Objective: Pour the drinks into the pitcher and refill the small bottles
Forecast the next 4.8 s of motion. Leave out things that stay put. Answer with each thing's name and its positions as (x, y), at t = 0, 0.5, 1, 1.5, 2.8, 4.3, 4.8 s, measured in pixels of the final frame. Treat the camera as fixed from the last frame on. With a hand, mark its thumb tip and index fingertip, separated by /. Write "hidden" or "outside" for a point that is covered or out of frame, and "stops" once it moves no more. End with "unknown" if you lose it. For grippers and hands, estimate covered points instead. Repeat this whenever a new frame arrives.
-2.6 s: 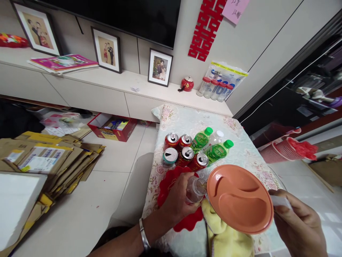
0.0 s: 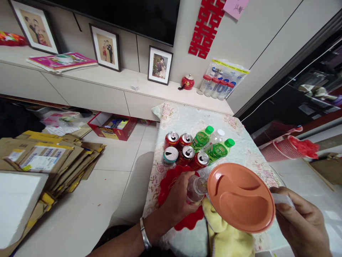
right hand: (271, 200)/(271, 205) (273, 202)/(271, 206) (273, 200)/(271, 206) (276, 199)/(273, 200) (272, 200)/(271, 196) (274, 200)/(272, 195) (273, 200)/(271, 201)

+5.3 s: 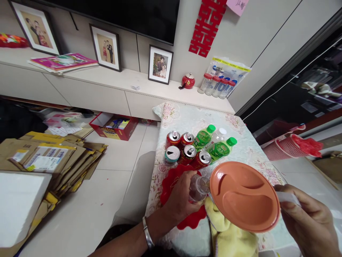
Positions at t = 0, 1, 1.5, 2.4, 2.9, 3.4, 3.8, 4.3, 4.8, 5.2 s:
clear pitcher with orange lid: (243, 197) (246, 192) (247, 196) (248, 203) stops

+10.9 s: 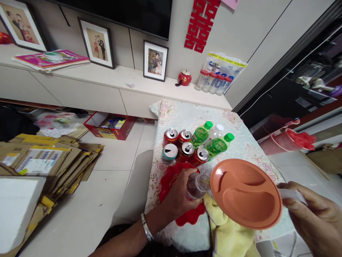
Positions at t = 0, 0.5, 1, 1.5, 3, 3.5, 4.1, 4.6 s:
clear pitcher with orange lid: (245, 194) (245, 194) (244, 194) (244, 194) (238, 169) (239, 171) stops
small clear plastic bottle: (198, 185) (198, 185) (198, 185) (198, 185) (195, 186) (193, 186) (191, 193) (193, 186)
white bottle cap: hidden hidden hidden hidden (225, 199) (225, 199) (224, 200) (231, 213)
left hand: (199, 198)/(197, 172) (199, 199)/(197, 172) (200, 200)/(197, 173) (199, 198)/(197, 173) (196, 196)/(197, 172) (195, 199)/(194, 172) (198, 212)/(189, 175) (199, 205)/(193, 174)
right hand: (280, 190)/(282, 194) (276, 197)/(275, 196) (274, 196)/(280, 201) (276, 198)/(278, 198) (270, 174)/(261, 173) (249, 184)/(249, 180) (221, 204)/(219, 195) (222, 215)/(223, 204)

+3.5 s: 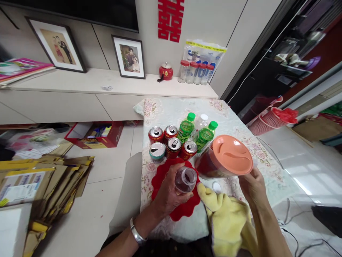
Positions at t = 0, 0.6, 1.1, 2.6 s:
small clear plastic bottle: (185, 181) (182, 188) (184, 181) (195, 189)
white bottle cap: (216, 187) (216, 188) (218, 201) (194, 194)
left hand: (188, 193)/(184, 166) (191, 205)/(178, 171) (191, 198)/(183, 169) (193, 200)/(194, 174)
right hand: (238, 168)/(239, 164) (216, 191)/(214, 183) (215, 203)/(215, 192) (205, 197)/(196, 181)

